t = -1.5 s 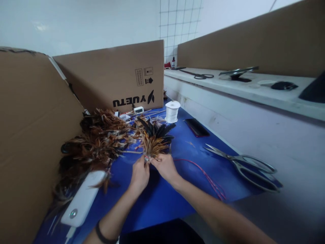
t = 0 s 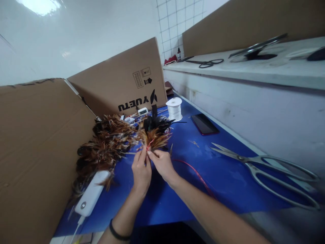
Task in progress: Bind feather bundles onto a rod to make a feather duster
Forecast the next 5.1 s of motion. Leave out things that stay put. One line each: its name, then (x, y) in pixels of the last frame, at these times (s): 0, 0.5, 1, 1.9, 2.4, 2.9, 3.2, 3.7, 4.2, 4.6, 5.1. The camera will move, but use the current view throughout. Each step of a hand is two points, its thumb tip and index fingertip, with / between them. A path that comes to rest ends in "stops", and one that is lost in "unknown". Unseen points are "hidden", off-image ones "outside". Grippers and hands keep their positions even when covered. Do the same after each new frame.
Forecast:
feather duster on a rod: (154, 136) (153, 134) (153, 139) (153, 141) (152, 143) (150, 141) (148, 142) (150, 142) (157, 146) (153, 148) (155, 143)
red binding string: (193, 169) (192, 170) (190, 168) (186, 164) (186, 163) (185, 160) (189, 159) (203, 162) stops
small brown feather tuft: hidden hidden hidden hidden hidden hidden hidden hidden (138, 144) (132, 152) (150, 152)
left hand: (147, 156)/(147, 146) (145, 151)/(143, 146) (145, 151)/(146, 153) (149, 152)/(150, 157) (148, 155)/(149, 160) (146, 155)/(145, 160) (146, 154)/(146, 159) (150, 156)/(151, 163) stops
right hand: (149, 152)/(151, 160) (148, 152)/(148, 158) (148, 153)/(148, 160) (150, 155)/(153, 160) (150, 157)/(153, 162) (149, 159)/(151, 161) (149, 159)/(151, 163) (145, 154)/(144, 152) (138, 147)/(140, 148) (134, 149)/(134, 149) (153, 157)/(151, 161)

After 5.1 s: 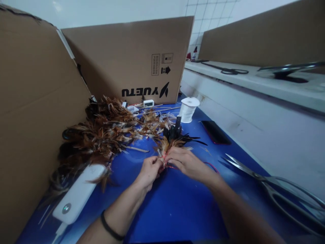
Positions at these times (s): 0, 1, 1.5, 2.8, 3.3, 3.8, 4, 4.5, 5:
red binding string: (211, 166) (211, 166) (211, 166) (211, 166) (211, 166) (211, 166) (211, 166) (211, 166) (221, 174)
brown feather bundle: hidden hidden hidden (129, 143) (167, 151) (167, 149) (167, 149) (166, 148) hidden
right hand: (169, 160)/(164, 163) (168, 159)/(165, 163) (178, 146)/(174, 143) (126, 154)/(126, 152) (163, 158)/(167, 158) (165, 156)/(165, 157) (165, 156)/(164, 157) (164, 155)/(169, 164) (165, 156)/(168, 165)

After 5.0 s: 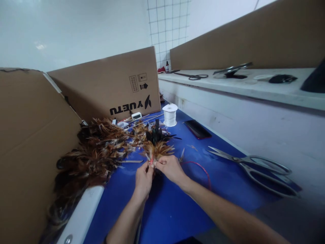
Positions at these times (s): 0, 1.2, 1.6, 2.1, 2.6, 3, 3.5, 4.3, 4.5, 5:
feather duster on a rod: (156, 145) (158, 139) (162, 138) (162, 137) (162, 140) (158, 144) (154, 146) (140, 144) (127, 142) (112, 142)
red binding string: (201, 166) (201, 168) (204, 169) (207, 168) (211, 168) (203, 165) (188, 162) (140, 166) (135, 165) (140, 163)
right hand: (156, 163)/(160, 170) (157, 156)/(159, 164) (159, 153)/(162, 163) (159, 152)/(159, 161) (158, 155)/(160, 165) (156, 161)/(157, 168) (153, 163)/(157, 169) (153, 163)/(155, 168) (153, 163)/(154, 168) (146, 145)/(140, 146)

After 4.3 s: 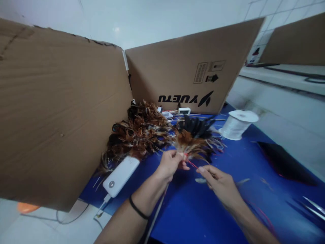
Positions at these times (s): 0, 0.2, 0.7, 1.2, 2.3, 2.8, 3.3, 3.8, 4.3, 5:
feather duster on a rod: (192, 142) (176, 133) (161, 127) (161, 127) (186, 137) (185, 137) (183, 139) (165, 129) (165, 129) (167, 132)
red binding string: (196, 166) (190, 162) (201, 163) stops
brown feather bundle: hidden hidden (187, 139) (186, 143) (183, 145) (183, 146) (184, 144) hidden hidden hidden
brown feather bundle: hidden hidden hidden hidden hidden hidden hidden hidden (184, 139) (198, 140)
left hand: (186, 151)/(185, 158) (176, 145)/(175, 149) (163, 137)/(163, 140) (163, 138)/(162, 140) (185, 152)/(184, 155) (184, 153)/(183, 156) (181, 151)/(180, 154) (166, 142)/(166, 142) stops
right hand: (198, 168)/(197, 173) (198, 167)/(195, 172) (192, 144)/(183, 142) (191, 146)/(188, 146) (185, 153)/(183, 153) (187, 152)/(184, 151) (201, 145)/(200, 138) (193, 143)/(189, 142) (182, 144)/(180, 144) (206, 148)/(206, 145)

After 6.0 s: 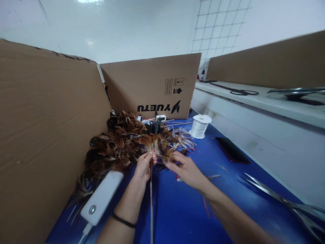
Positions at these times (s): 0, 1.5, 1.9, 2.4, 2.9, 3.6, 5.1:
feather duster on a rod: (152, 142) (155, 142) (155, 140) (157, 142) (157, 142) (160, 142) (184, 142)
red binding string: (204, 200) (204, 200) (204, 200) (172, 167) (175, 175) (178, 176) (206, 189)
brown feather bundle: (165, 155) (161, 149) (159, 147) (161, 147) hidden hidden hidden
left hand: (156, 152)/(156, 154) (159, 153)/(158, 155) (158, 155)/(157, 155) (158, 155)/(157, 156) (159, 156)/(158, 157) (163, 155)/(163, 158) (181, 162)/(182, 158)
right hand: (167, 163)/(166, 165) (155, 152)/(160, 153) (155, 151)/(161, 153) (165, 156)/(168, 159) (159, 159)/(162, 158) (163, 158)/(162, 162) (178, 157)/(177, 165)

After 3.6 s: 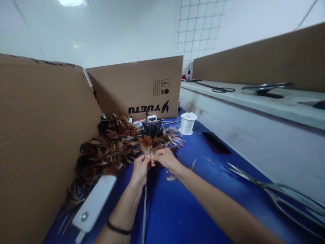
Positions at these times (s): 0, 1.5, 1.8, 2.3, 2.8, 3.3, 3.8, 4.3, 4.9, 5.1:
feather duster on a rod: (150, 142) (172, 140) (174, 139) (178, 138) (185, 135) (177, 135) (172, 142) (168, 143) (163, 141) (159, 141)
red binding string: (167, 173) (176, 178) (177, 178) (179, 177) (187, 174) (185, 177) (180, 176) (176, 177) (172, 159) (173, 165)
left hand: (153, 155)/(153, 157) (169, 159)/(171, 155) (170, 155)/(166, 152) (176, 154)/(169, 151) (180, 149)/(174, 148) (173, 151)/(175, 153) (173, 156)/(173, 159) (168, 158)/(166, 162) (163, 155)/(163, 158) (160, 155)/(159, 157)
right hand: (153, 157)/(153, 161) (167, 155)/(166, 162) (168, 154)/(168, 162) (172, 152)/(170, 159) (180, 148)/(178, 155) (175, 151)/(175, 158) (171, 157)/(175, 163) (169, 161)/(168, 164) (176, 159)/(177, 163) (181, 168)/(182, 174)

